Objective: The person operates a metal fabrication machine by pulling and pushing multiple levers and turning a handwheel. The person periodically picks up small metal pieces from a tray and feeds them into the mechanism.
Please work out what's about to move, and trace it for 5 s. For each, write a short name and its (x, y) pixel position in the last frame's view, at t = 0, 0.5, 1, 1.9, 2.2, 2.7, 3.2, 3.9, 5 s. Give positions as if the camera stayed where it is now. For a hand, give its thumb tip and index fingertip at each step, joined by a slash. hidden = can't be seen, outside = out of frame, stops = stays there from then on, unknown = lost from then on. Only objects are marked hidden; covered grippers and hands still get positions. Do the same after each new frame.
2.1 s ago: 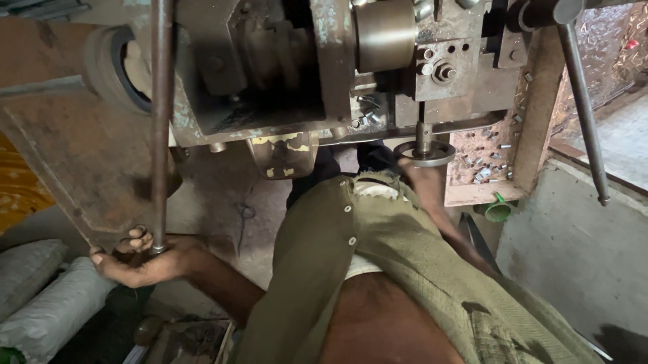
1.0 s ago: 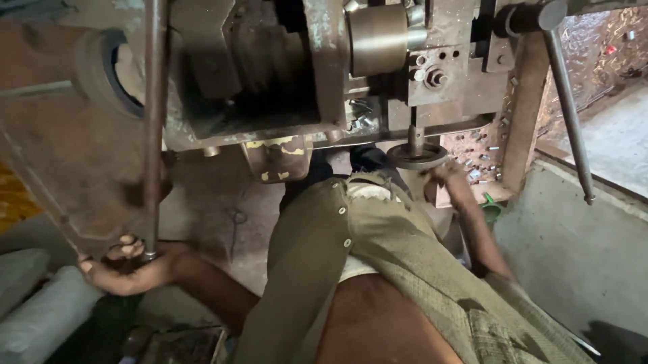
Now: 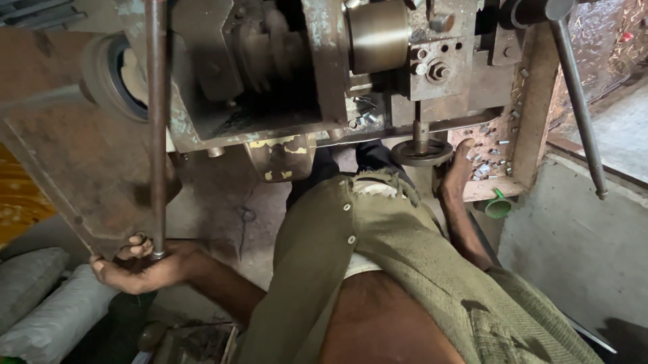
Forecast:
left hand: (130, 268)/(97, 261) (143, 258)/(101, 266) (142, 253)/(113, 273) (106, 277)/(88, 251) (110, 278)/(86, 253) (116, 268)/(86, 256) (140, 244)/(107, 272) (111, 278)/(84, 257) (127, 253)/(93, 264)
right hand: (469, 141)/(449, 165) (434, 155)/(425, 155) (405, 158)/(406, 152) (458, 143)/(430, 145) (463, 141)/(434, 152) (379, 159)/(392, 166) (387, 160)/(382, 146) (399, 167)/(395, 158) (399, 158)/(401, 165)

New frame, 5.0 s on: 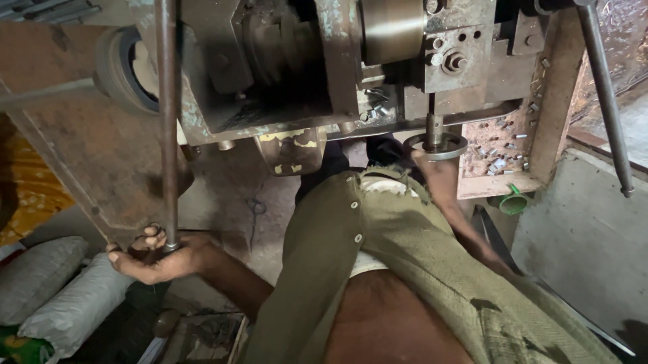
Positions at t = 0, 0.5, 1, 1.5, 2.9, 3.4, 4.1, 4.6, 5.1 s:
left hand: (148, 244)/(115, 255) (156, 235)/(115, 262) (109, 266)/(102, 243) (124, 271)/(101, 250) (157, 239)/(121, 260) (112, 263)/(99, 243) (143, 252)/(108, 253) (146, 254)/(106, 256) (153, 234)/(116, 260)
right hand: (417, 152)/(419, 159) (420, 170)/(411, 166) (415, 167)/(406, 164) (456, 148)/(434, 150) (407, 158)/(404, 155) (434, 162)/(425, 162) (482, 137)/(451, 141) (479, 136)/(450, 146) (449, 162)/(438, 164)

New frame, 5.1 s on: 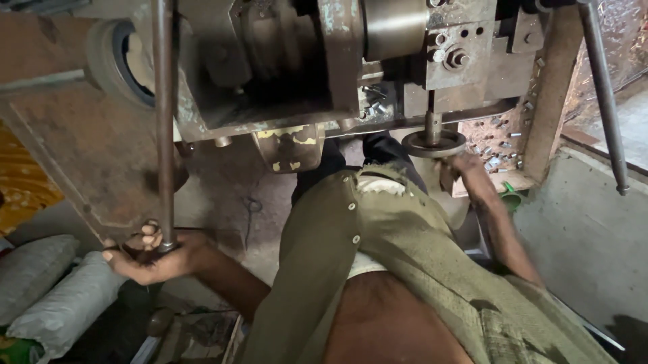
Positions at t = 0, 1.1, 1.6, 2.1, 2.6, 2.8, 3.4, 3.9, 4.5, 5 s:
left hand: (152, 231)/(114, 257) (137, 248)/(103, 251) (138, 251)/(102, 255) (137, 240)/(100, 254) (146, 226)/(107, 255) (152, 236)/(114, 259) (136, 252)/(97, 252) (116, 264)/(95, 245) (131, 244)/(93, 253) (131, 239)/(92, 248)
right hand: (450, 160)/(438, 162) (436, 151)/(424, 162) (486, 135)/(453, 135) (412, 149)/(410, 149) (412, 160)/(412, 162) (413, 147)/(409, 141) (411, 155)/(414, 145) (480, 134)/(447, 139) (448, 146)/(430, 155) (424, 166)/(422, 166)

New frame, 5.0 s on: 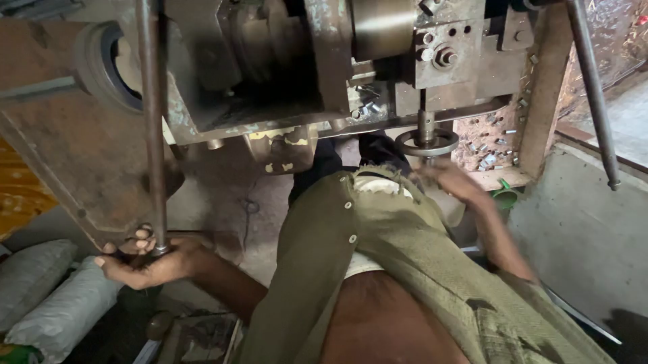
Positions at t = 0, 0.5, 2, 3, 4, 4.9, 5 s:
left hand: (130, 247)/(91, 258) (134, 249)/(101, 263) (135, 255)/(104, 259) (101, 271)/(102, 245) (96, 272)/(103, 246) (127, 254)/(95, 263) (115, 271)/(90, 259)
right hand: (422, 167)/(420, 167) (393, 159)/(393, 148) (420, 152)/(416, 160) (399, 161)/(412, 139) (471, 135)/(451, 158) (434, 162)/(429, 167) (407, 169)/(403, 176)

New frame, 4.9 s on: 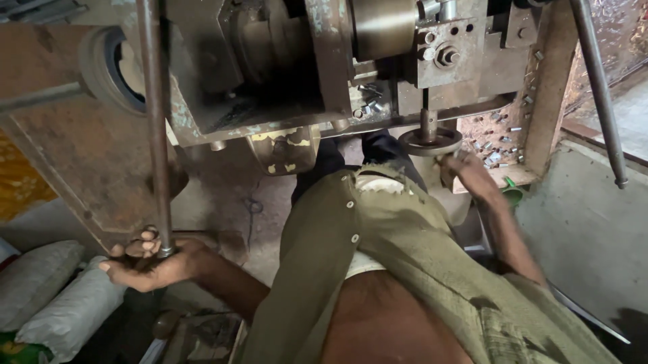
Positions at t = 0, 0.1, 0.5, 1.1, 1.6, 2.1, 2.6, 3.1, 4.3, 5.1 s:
long steel lever with red grip: (156, 122) (157, 122) (154, 123) (153, 120) (152, 123) (148, 120) (147, 122) (169, 122) (149, 126) (150, 125)
left hand: (136, 253)/(105, 262) (125, 270)/(100, 258) (106, 268)/(96, 258) (99, 269)/(111, 244) (98, 269)/(111, 247) (98, 273)/(109, 247) (99, 271)/(109, 247) (164, 237)/(129, 264) (100, 271)/(109, 250) (99, 269)/(108, 246)
right hand: (442, 160)/(436, 165) (415, 168)/(410, 174) (405, 148)/(408, 140) (445, 147)/(428, 161) (477, 136)/(451, 154) (480, 131)/(456, 154) (428, 140)/(424, 136) (415, 146)/(415, 143) (478, 137)/(445, 142) (480, 132)/(458, 157)

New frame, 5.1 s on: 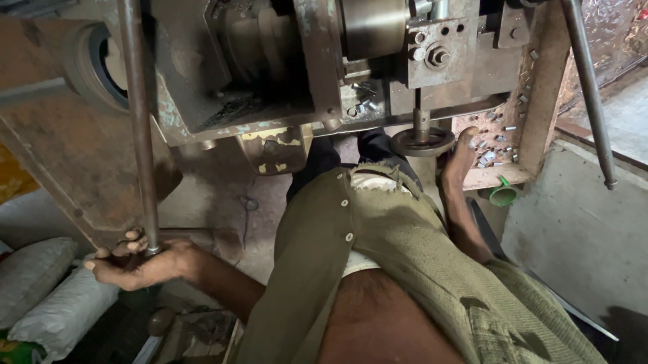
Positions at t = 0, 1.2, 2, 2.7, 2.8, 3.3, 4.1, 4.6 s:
long steel lever with red grip: (140, 122) (166, 122) (143, 125) (139, 124) (139, 123) (137, 123) (134, 119) (143, 124)
left hand: (88, 269)/(97, 246) (159, 234)/(126, 266) (91, 275)/(96, 251) (87, 275)/(100, 254) (87, 275)/(100, 254) (87, 275)/(100, 253) (100, 274)/(86, 252) (163, 248)/(109, 272)
right hand: (475, 131)/(453, 155) (417, 143)/(420, 138) (438, 147)/(421, 152) (469, 136)/(437, 153) (470, 136)/(437, 150) (472, 135)/(444, 157) (394, 159)/(395, 153) (395, 153)/(392, 144)

